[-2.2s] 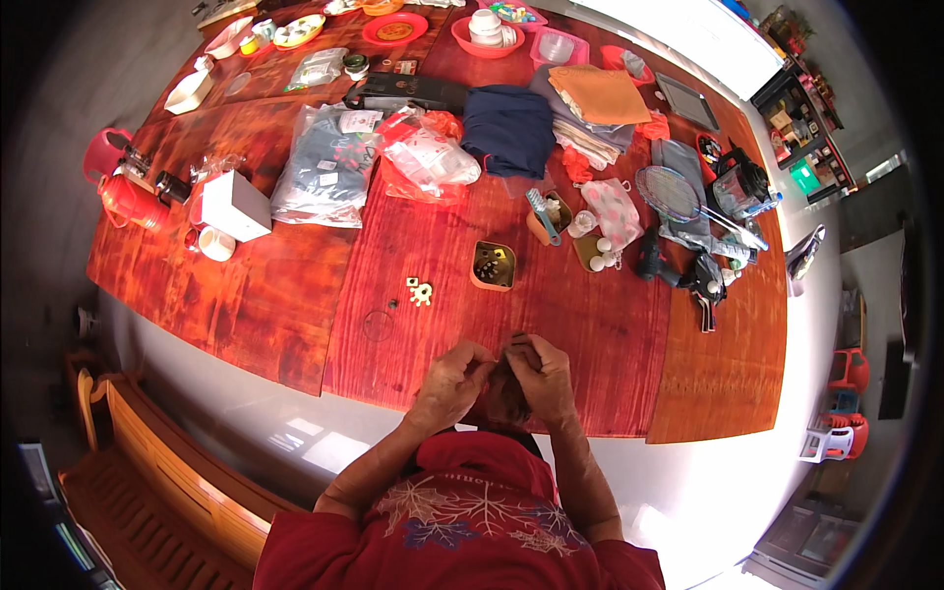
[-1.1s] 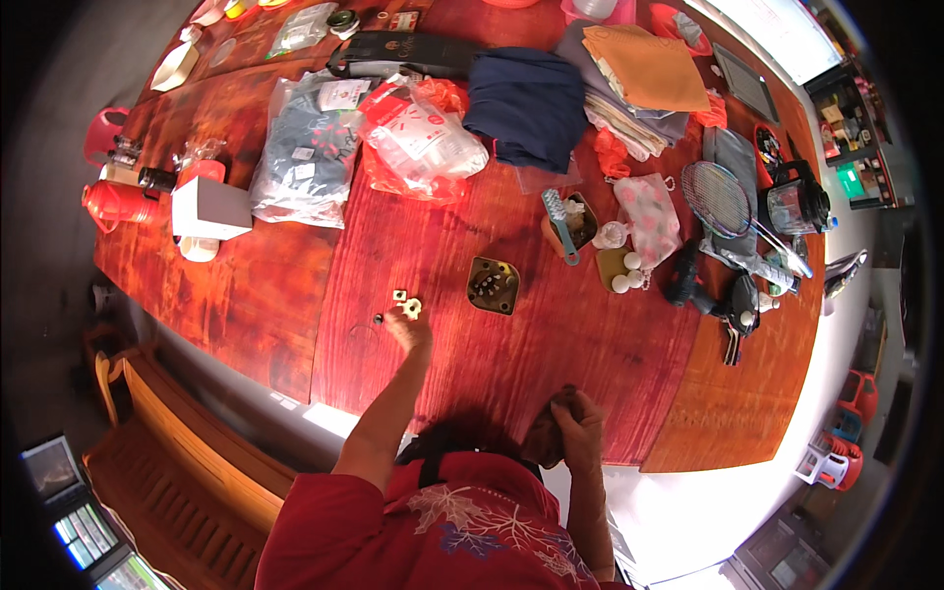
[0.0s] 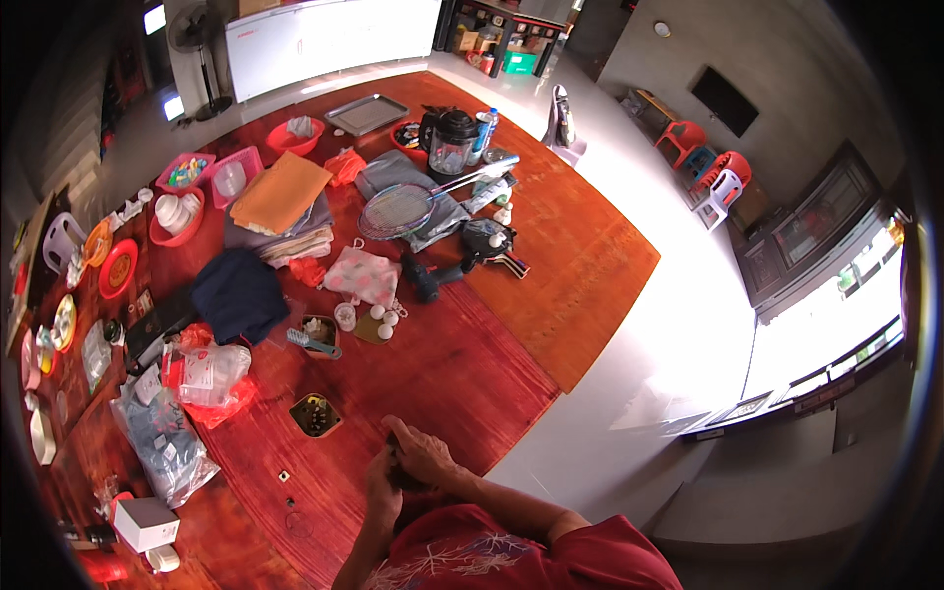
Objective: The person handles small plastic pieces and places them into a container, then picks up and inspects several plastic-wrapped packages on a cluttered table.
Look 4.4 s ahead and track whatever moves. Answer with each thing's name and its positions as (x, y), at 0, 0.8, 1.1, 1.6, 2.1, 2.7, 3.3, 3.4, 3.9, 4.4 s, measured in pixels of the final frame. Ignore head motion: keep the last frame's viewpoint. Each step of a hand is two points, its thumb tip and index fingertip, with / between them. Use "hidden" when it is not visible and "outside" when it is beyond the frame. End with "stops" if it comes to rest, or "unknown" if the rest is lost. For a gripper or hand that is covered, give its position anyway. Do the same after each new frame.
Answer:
brown cloth: (403, 472) hidden hidden hidden (409, 532) (394, 547) (391, 543) (389, 539) (400, 542) (392, 545)
cream gear-shaped plastic piece: hidden hidden hidden hidden (343, 504) (337, 509) (331, 520) (332, 521) (326, 510) (322, 514)
left hand: (388, 447)/(398, 446) (357, 480)/(376, 476) (343, 482)/(371, 475) (359, 491)/(368, 484) (329, 488)/(345, 474) (335, 495)/(343, 472) (331, 507)/(338, 484) (327, 507)/(335, 484) stops
right hand: (397, 446)/(391, 427) (373, 488)/(376, 485) (368, 498)/(368, 494) (383, 520)/(380, 512) (383, 515)/(367, 504) (369, 525)/(352, 514) (370, 517)/(356, 511) (366, 508)/(352, 500) (377, 515)/(365, 508) (371, 521)/(361, 511)

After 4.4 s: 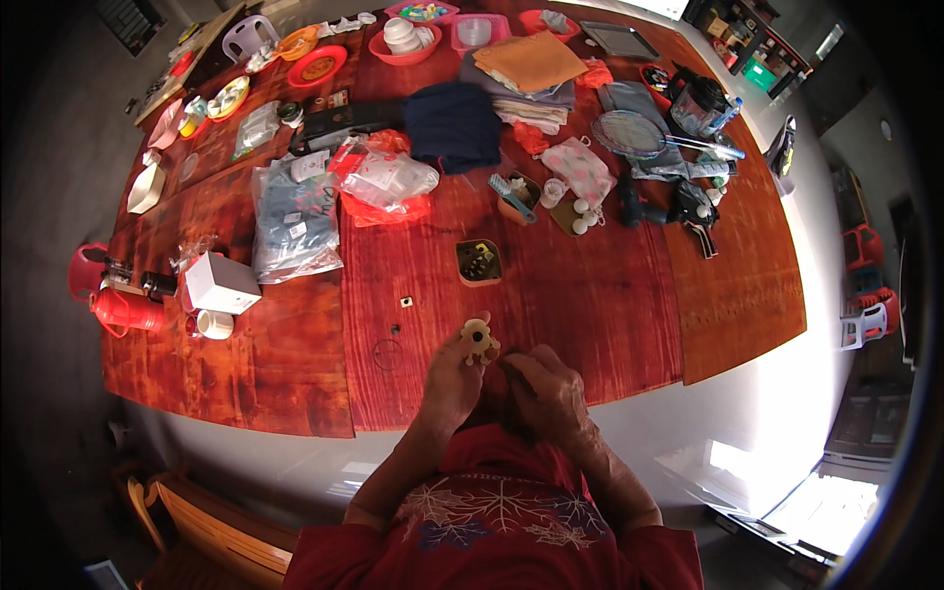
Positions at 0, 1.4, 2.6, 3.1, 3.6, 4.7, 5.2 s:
brown cloth: (510, 410) (509, 393) (513, 410) (512, 396) (532, 407) (524, 434) (513, 436)
cream gear-shaped plastic piece: (476, 336) (495, 342) (480, 350) (483, 346) (487, 336) (493, 346) (475, 340)
left hand: (466, 335)/(484, 317) (477, 344)/(506, 334) (490, 363)/(505, 341) (490, 358)/(504, 337) (480, 349)/(494, 334) (488, 355)/(495, 339) (469, 346)/(481, 328)
right hand: (507, 374)/(507, 358) (517, 356)/(514, 333) (498, 380)/(490, 359) (510, 362)/(504, 342) (527, 369)/(524, 350) (516, 392)/(512, 368) (505, 403)/(494, 382)

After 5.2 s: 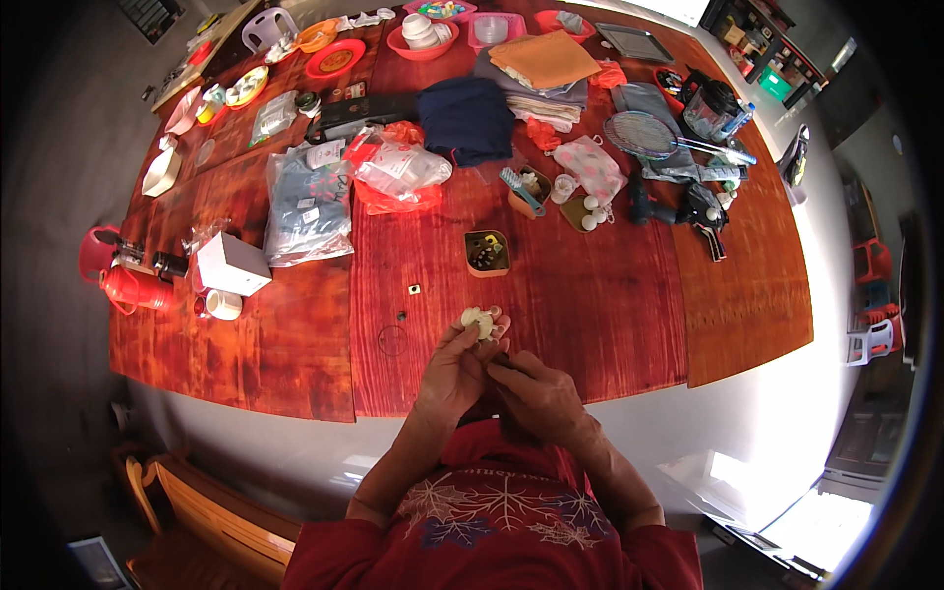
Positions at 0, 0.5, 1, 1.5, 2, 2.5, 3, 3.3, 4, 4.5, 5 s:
brown cloth: (510, 419) (522, 395) (531, 373) (509, 369) (532, 386) (583, 374) (582, 359) (576, 347) (528, 324) (511, 339) (465, 361)
cream gear-shaped plastic piece: (478, 323) (485, 325) (500, 331) (493, 311) (497, 305) (486, 247) stops
small square cream plastic piece: (415, 289) (415, 289) (415, 289) (415, 289) (415, 289) (415, 289) (415, 289) (432, 285) (510, 265) (473, 289) (415, 319)
left hand: (471, 327)/(484, 310) (481, 336)/(488, 318) (499, 343)/(500, 325) (482, 321)/(489, 315) (490, 308)/(496, 302) (481, 273)/(480, 272) (410, 311)/(398, 306) (415, 306)/(409, 303) (508, 303)/(507, 285) (480, 312)/(468, 293) (433, 332)/(418, 314)
right hand: (504, 385)/(494, 363) (525, 356)/(521, 330) (537, 340)/(527, 315) (515, 336)/(511, 309) (533, 377)/(525, 364) (571, 348)/(566, 331) (574, 332)/(572, 321) (573, 327)/(571, 317) (527, 294)/(523, 278) (523, 287)/(515, 277) (468, 294)/(456, 289)

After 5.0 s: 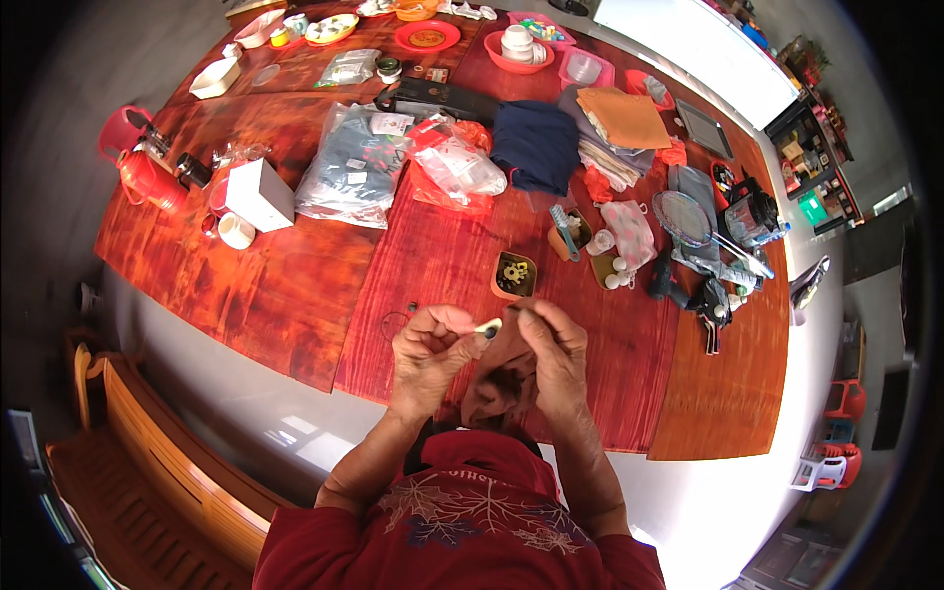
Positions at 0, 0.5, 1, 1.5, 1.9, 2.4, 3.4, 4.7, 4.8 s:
brown cloth: (500, 378) (496, 391) (504, 403) (517, 401) (512, 401) (528, 394) (501, 397) (483, 398) (485, 398)
small square cream plastic piece: (488, 327) (487, 336) (498, 353) (495, 349) (502, 355) (501, 363) (487, 331) (494, 330) (496, 331)
left hand: (477, 340)/(469, 320) (480, 345)/(470, 326) (491, 358)/(487, 339) (485, 355)/(487, 347) (493, 369)/(494, 352) (490, 369)/(494, 357) (472, 343)/(481, 338) (476, 340)/(488, 337) (478, 340)/(489, 337)
right hand: (525, 317)/(513, 309) (513, 332)/(509, 323) (510, 351)/(508, 343) (520, 347)/(521, 334) (520, 346)/(523, 339) (526, 346)/(527, 343) (492, 348)/(499, 331) (496, 364)/(498, 337) (498, 367)/(499, 339)

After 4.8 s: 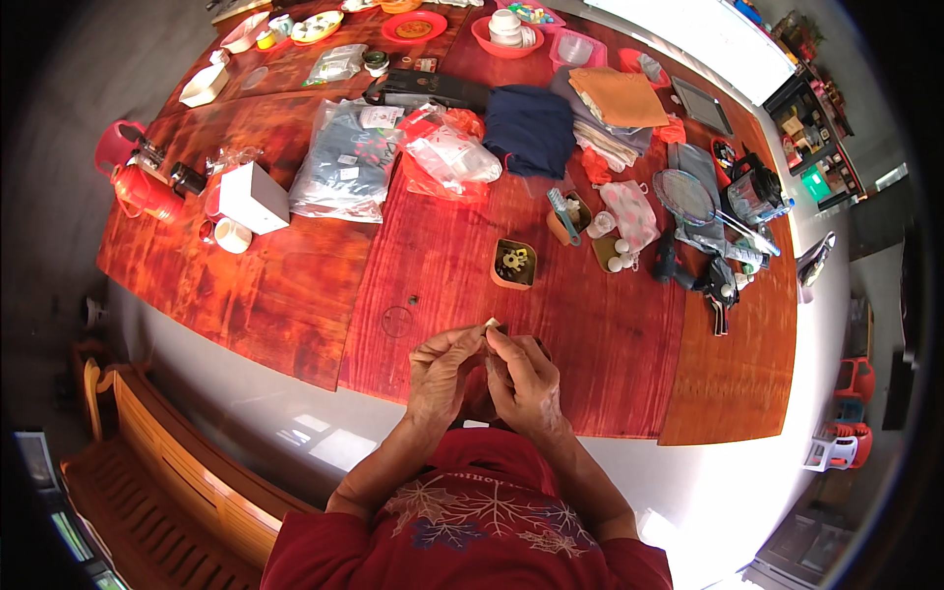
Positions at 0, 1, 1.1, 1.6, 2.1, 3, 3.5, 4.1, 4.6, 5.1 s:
brown cloth: (482, 392) (550, 406) (552, 408) (546, 419) (567, 392) (500, 343) (475, 367) (474, 386) (504, 385) (491, 393)
small square cream plastic piece: (491, 323) (514, 275) (516, 269) hidden hidden hidden hidden hidden hidden hidden
small dark round piece: (413, 301) (413, 301) (413, 301) (413, 301) (427, 302) (480, 308) (464, 329) (452, 306) (484, 346) (479, 355)
left hand: (473, 333)/(485, 329) (509, 277)/(509, 279) (510, 273)/(508, 275) (419, 317)/(406, 315) (420, 312)/(414, 310) (473, 319)/(486, 304) (453, 336)/(464, 317) (440, 317)/(451, 300) (472, 347)/(483, 336) (469, 351)/(483, 341)
right hand: (495, 359)/(494, 331) (555, 387)/(548, 374) (558, 392)/(550, 378) (542, 400)/(533, 392) (567, 369)/(559, 361) (513, 294)/(515, 284) (486, 325)/(489, 307) (478, 355)/(471, 331) (508, 361)/(512, 346) (494, 361)/(491, 348)

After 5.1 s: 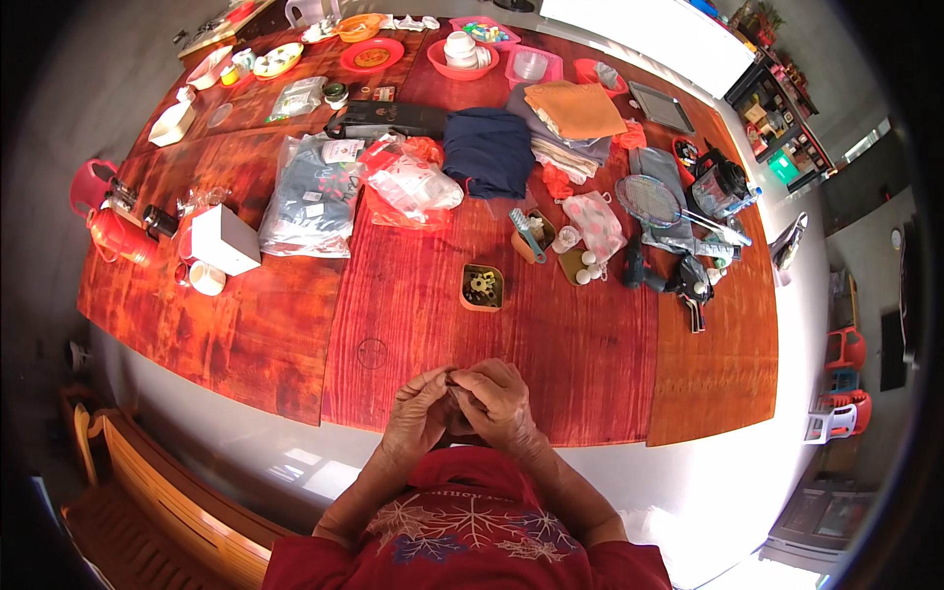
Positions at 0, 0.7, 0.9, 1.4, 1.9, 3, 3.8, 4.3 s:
brown cloth: (463, 419) (469, 420) (476, 414) (471, 415) (469, 410) (546, 396) (570, 368) (567, 364)
small dark round piece: (448, 383) (443, 366) (453, 362) (461, 364) (462, 369) (485, 314) hidden hidden
left hand: (440, 380)/(452, 370) (429, 362)/(443, 358) (431, 365)/(446, 355) (439, 373)/(448, 362) (441, 373)/(451, 368) (481, 312)/(481, 311) (460, 303)/(452, 307) (464, 289)/(454, 282)
right hand: (464, 388)/(459, 377) (480, 395)/(469, 385) (480, 391)/(471, 378) (476, 390)/(467, 377) (474, 389)/(471, 371) (541, 385)/(545, 371) (563, 364)/(566, 350) (562, 357)/(564, 345)

